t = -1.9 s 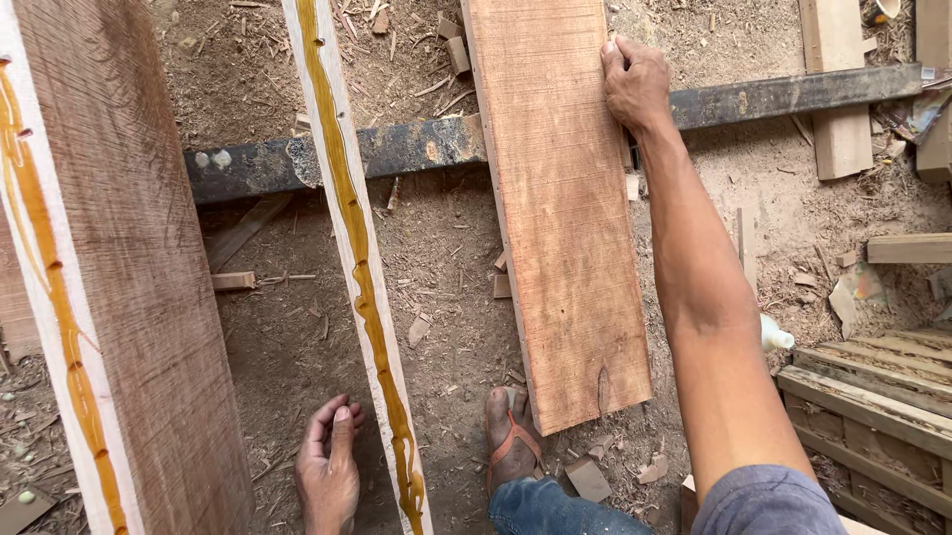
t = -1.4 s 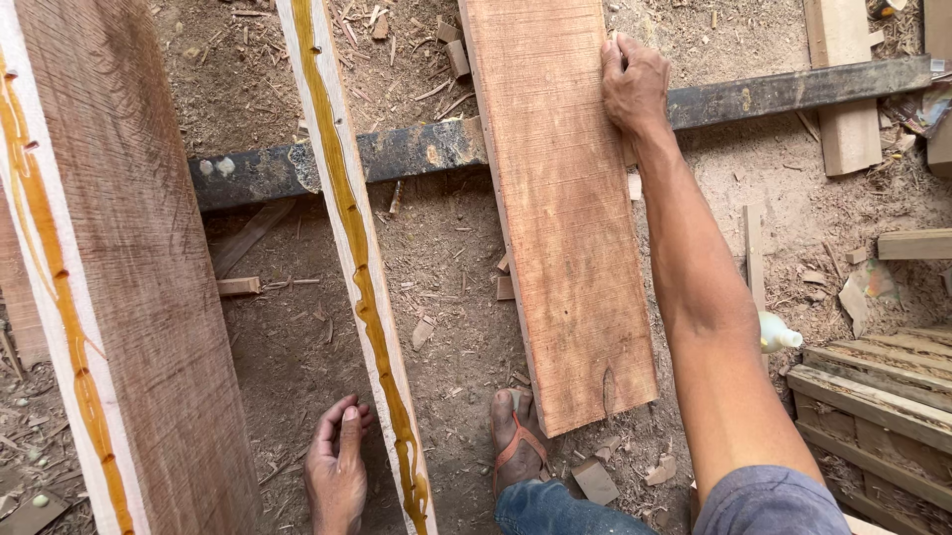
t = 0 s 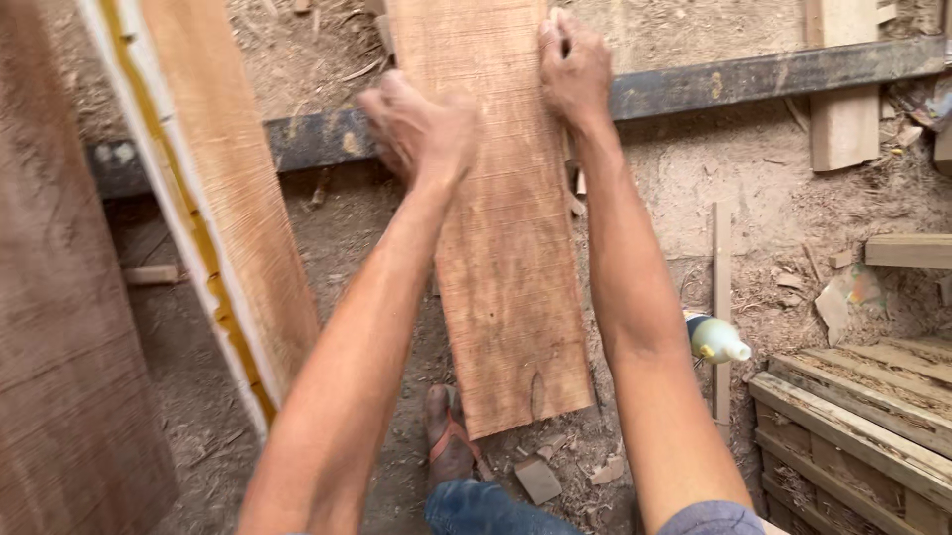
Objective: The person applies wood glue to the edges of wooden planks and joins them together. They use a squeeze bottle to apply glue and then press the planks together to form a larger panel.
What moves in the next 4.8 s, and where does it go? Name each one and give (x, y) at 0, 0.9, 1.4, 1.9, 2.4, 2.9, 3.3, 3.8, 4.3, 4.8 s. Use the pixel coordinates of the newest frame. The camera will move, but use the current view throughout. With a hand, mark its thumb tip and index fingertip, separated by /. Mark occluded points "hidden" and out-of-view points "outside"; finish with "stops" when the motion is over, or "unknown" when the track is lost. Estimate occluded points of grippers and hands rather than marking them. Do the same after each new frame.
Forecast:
light wooden plank with orange edge stripe: (216, 163) (216, 163) (216, 163) (264, 209) (293, 206) (318, 193) (330, 182) (342, 182) (349, 194) (342, 182)
tan wooden plank with cracked end: (491, 149) (491, 149) (491, 149) (491, 149) (491, 149) (494, 125) (495, 133) (494, 134) (496, 161) (495, 154)
thin pale wooden shim: (556, 27) (565, 86) stops
left hand: (446, 110)/(414, 95) (488, 98)/(458, 72) (189, 316)/(242, 306) (272, 282)/(339, 289) (283, 296)/(307, 294) (303, 269)/(304, 294) (317, 275)/(310, 297) (321, 281)/(317, 301) (323, 288)/(318, 303) (324, 290)/(322, 308)
right hand: outside outside/(600, 6) (632, 185)/(633, 172) (588, 214)/(589, 199) (593, 259)/(597, 247) (565, 242)/(574, 241) (562, 235)/(559, 250) (563, 240)/(561, 247) (564, 241)/(563, 258) (565, 239)/(563, 259)

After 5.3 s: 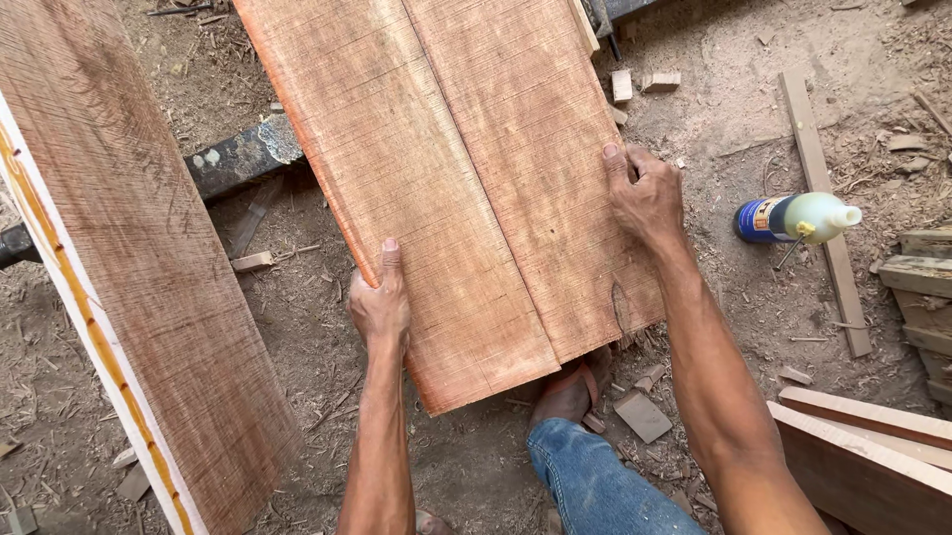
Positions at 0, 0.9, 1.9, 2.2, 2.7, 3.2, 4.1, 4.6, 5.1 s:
light wooden plank with orange edge stripe: (387, 134) (386, 146) (387, 158) (380, 144) (378, 139) (367, 135) stops
reddish wooden plank with dark knot: (107, 223) (107, 223) (107, 223) (107, 223) (107, 223) (107, 223) (241, 179) (251, 186) (249, 179)
tan wooden plank with cracked end: (521, 82) (521, 83) (533, 117) (522, 89) (516, 75) (517, 69) (515, 51) (516, 64) (512, 60)
left hand: (392, 247)/(390, 274) (412, 271)/(398, 293) (401, 253)/(386, 274) (400, 247)/(387, 269) (384, 280)/(397, 280) (353, 477)/(372, 421) (277, 339)/(321, 338) (273, 351)/(300, 362) (276, 350)/(289, 363)
right hand: (606, 147)/(619, 142) (608, 145)/(611, 172) (611, 154)/(616, 174) (608, 149)/(620, 144) (609, 161)/(617, 186) (619, 175)/(621, 177) (616, 174)/(628, 200) (622, 196)/(624, 193) (617, 196)/(621, 192)

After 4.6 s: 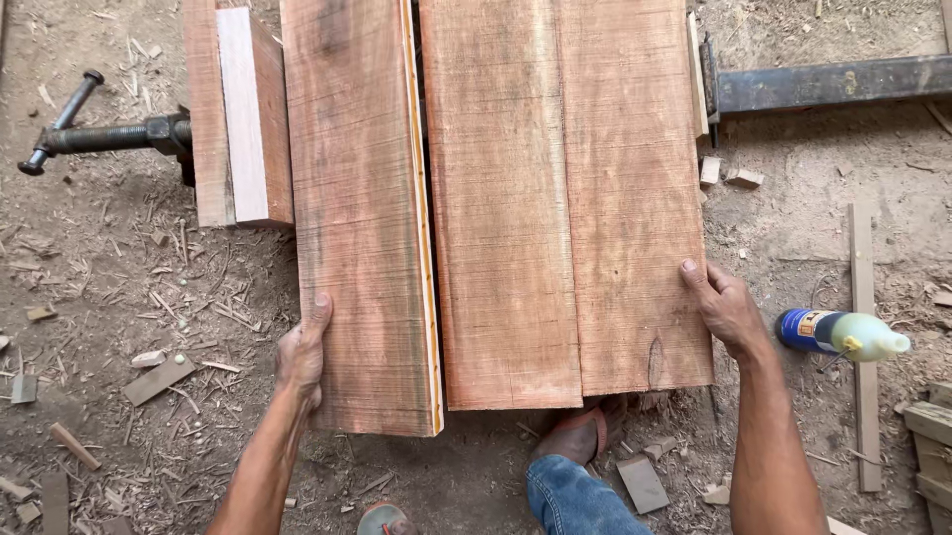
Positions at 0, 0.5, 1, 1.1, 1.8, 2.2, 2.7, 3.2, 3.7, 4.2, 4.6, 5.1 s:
light wooden plank with orange edge stripe: (498, 134) (498, 134) (498, 134) (498, 134) (498, 134) (498, 134) (498, 134) (498, 134) (498, 134) (498, 134) (501, 157) (503, 151)
reddish wooden plank with dark knot: (357, 156) (357, 150) (362, 160) (363, 164) (364, 165) (363, 150) (362, 151) (366, 159) (366, 163) (364, 178) (357, 164) (363, 158)
tan wooden plank with cracked end: (631, 126) (629, 121) (633, 130) (633, 134) (631, 131) (630, 124) (630, 125) (633, 130) (634, 131) (637, 148) stops
left hand: (325, 305)/(337, 326) (326, 306)/(325, 325) (337, 305)/(330, 338) (338, 307)/(333, 337) (343, 314)/(335, 342) (340, 302)/(332, 332) (339, 298)/(333, 321) (344, 302)/(333, 333) (348, 302)/(336, 330) (400, 418)/(405, 417) (446, 400)/(472, 396) (451, 383)/(478, 382)
right hand: (686, 269)/(683, 268) (682, 267)/(681, 267) (684, 267)/(690, 287) (685, 269)/(691, 285) (682, 266)/(687, 284) (678, 265)/(682, 281) (679, 267)/(685, 284) (682, 266)/(687, 283) (683, 266)/(688, 281) (690, 313)/(691, 309) (682, 357)/(697, 344) (655, 375)/(674, 368)

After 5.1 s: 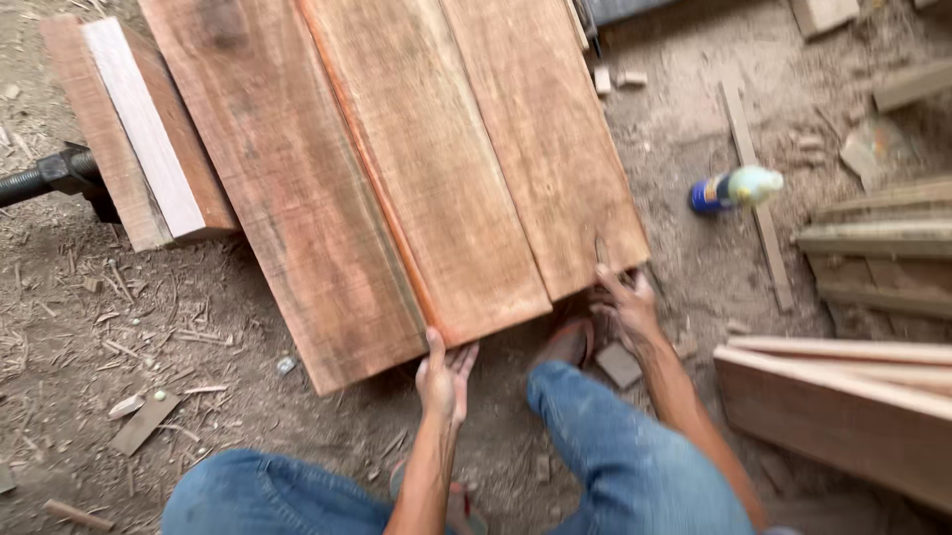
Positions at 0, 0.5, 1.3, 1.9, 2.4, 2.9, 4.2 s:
light wooden plank with orange edge stripe: (412, 104) (407, 114) (389, 69) stops
reddish wooden plank with dark knot: (278, 149) (283, 152) (264, 108) (251, 109) (258, 116) stops
tan wooden plank with cracked end: (533, 74) (512, 37) stops
thin pale wooden shim: (577, 22) (577, 22) (577, 22) (577, 22) outside outside outside
left hand: (430, 330)/(453, 326) (428, 318)/(443, 316) (421, 327)/(426, 318) (424, 327)/(434, 315) (379, 401)/(379, 389) (385, 467)/(357, 442) (241, 453)/(234, 414)
right hand: (599, 268)/(614, 260) (548, 290)/(539, 288) (532, 286)/(525, 294) (642, 105)/(633, 133) (557, 19)/(566, 12) outside outside

